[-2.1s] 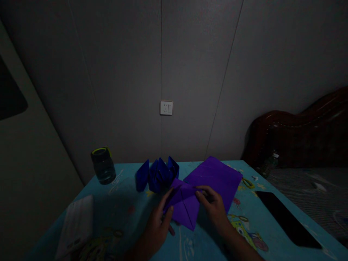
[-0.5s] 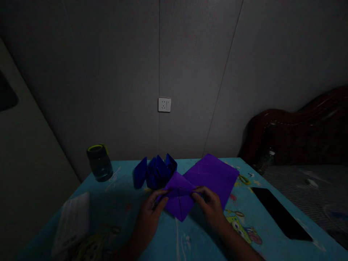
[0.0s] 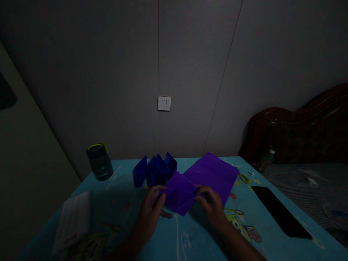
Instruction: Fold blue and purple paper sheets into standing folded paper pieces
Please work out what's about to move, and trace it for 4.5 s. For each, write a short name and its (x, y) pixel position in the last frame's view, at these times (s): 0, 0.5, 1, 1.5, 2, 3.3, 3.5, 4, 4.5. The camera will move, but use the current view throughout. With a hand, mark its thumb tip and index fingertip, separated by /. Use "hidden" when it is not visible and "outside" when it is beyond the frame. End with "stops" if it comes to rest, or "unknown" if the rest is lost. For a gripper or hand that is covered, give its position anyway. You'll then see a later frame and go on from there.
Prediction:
purple paper boat: (179, 193) (179, 200) (177, 198) (179, 195) (180, 202) (177, 200) (178, 200) (183, 205) (178, 195)
left hand: (166, 193)/(165, 189) (168, 194)/(170, 194) (173, 198)/(176, 193) (171, 202)/(174, 202) (172, 200)/(172, 207) (163, 191)/(159, 178) (164, 193)/(163, 183) (173, 208)/(178, 197) (168, 201)/(174, 202)
right hand: (194, 195)/(195, 196) (195, 198)/(194, 201) (192, 199)/(193, 197) (192, 192)/(196, 198) (192, 190)/(189, 188) (194, 195)/(184, 184) (191, 194)/(185, 180) (195, 191)/(193, 194) (191, 193)/(184, 191)

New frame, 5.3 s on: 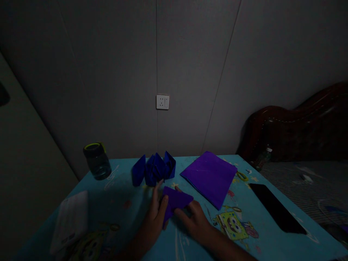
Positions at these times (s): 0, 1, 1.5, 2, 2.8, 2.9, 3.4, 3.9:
purple paper boat: (175, 201) (177, 192) (173, 205) (177, 218) (175, 195) (175, 197) (182, 198) (182, 202)
left hand: (166, 197)/(166, 184) (164, 197)/(167, 184) (175, 204)/(176, 195) (178, 216)/(178, 204) (160, 196)/(159, 191) (161, 196)/(161, 191) (170, 205)/(172, 202) (178, 216)/(178, 210)
right hand: (175, 210)/(170, 204) (191, 195)/(183, 192) (187, 205)/(176, 205) (178, 207)/(178, 206) (199, 184)/(202, 185) (199, 184)/(203, 184) (192, 199)/(190, 185) (185, 211)/(183, 194)

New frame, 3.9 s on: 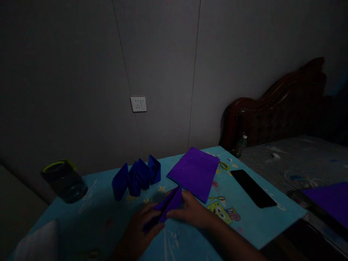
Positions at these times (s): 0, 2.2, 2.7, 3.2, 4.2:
purple paper boat: (166, 206) (164, 196) (155, 220) (133, 242) (101, 245)
left hand: (162, 223)/(162, 215) (164, 213)/(167, 221) unknown
right hand: (167, 216)/(166, 198) (164, 204)/(163, 212) (151, 215)/(152, 234) (121, 235)/(124, 225) (93, 253)/(99, 246)

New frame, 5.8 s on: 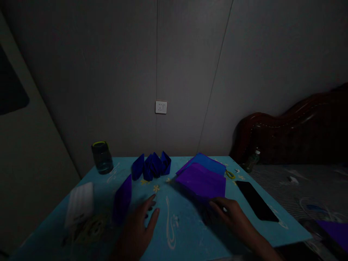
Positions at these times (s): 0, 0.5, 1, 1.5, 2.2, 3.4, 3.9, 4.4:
purple paper sheet: (201, 183) (178, 223) (177, 210) (176, 218) (173, 218) (166, 204) (164, 213) (165, 216)
left hand: (155, 207)/(154, 195) (162, 240)/(166, 225) (154, 229)/(151, 242) (155, 222)/(158, 223) (151, 222)/(151, 208) unknown

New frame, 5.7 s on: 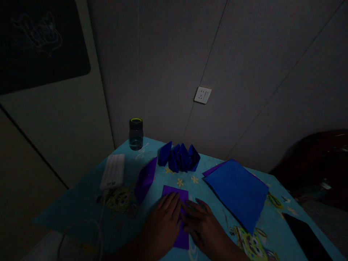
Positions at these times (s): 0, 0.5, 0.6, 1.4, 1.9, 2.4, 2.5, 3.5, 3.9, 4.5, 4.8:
purple paper sheet: (174, 215) (176, 211) (173, 206) (176, 209) (211, 251) (214, 244) (208, 235) (196, 221) (197, 221) (198, 225) (202, 222)
left hand: (180, 217)/(184, 201) (176, 217)/(184, 199) (175, 214)/(183, 199) (183, 200)/(190, 191) (219, 212)/(221, 219) (219, 197)/(220, 193) (211, 191)/(213, 188) (190, 208)/(203, 201) (187, 198)/(189, 184) (195, 207)/(206, 197) (205, 230)/(205, 228)
right hand: (186, 230)/(174, 217) (180, 229)/(177, 221) (177, 234)/(177, 228) (197, 233)/(195, 216) (225, 231)/(202, 208) (231, 218)/(220, 204) (232, 213)/(223, 204) (209, 238)/(203, 215) (215, 231)/(205, 222) outside/(206, 216) (215, 252)/(206, 223)

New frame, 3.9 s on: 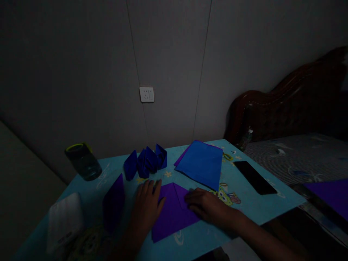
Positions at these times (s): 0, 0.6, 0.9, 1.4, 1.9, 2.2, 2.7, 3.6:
purple paper sheet: (175, 210) (176, 213) (177, 209) (176, 210) (180, 199) (166, 175) (166, 172) (167, 178)
left hand: (162, 196)/(161, 182) (170, 200)/(176, 185) (180, 214)/(181, 211) (168, 208)/(174, 195) (169, 204)/(171, 181) (151, 178)/(145, 169) (150, 178)/(148, 172) (144, 180)/(146, 179)
right hand: (189, 208)/(180, 206) (192, 239)/(180, 201) (191, 225)/(181, 207) (184, 197)/(182, 189) (194, 198)/(195, 198) (182, 162)/(186, 159) (183, 164)/(184, 157) (186, 167)/(184, 171)

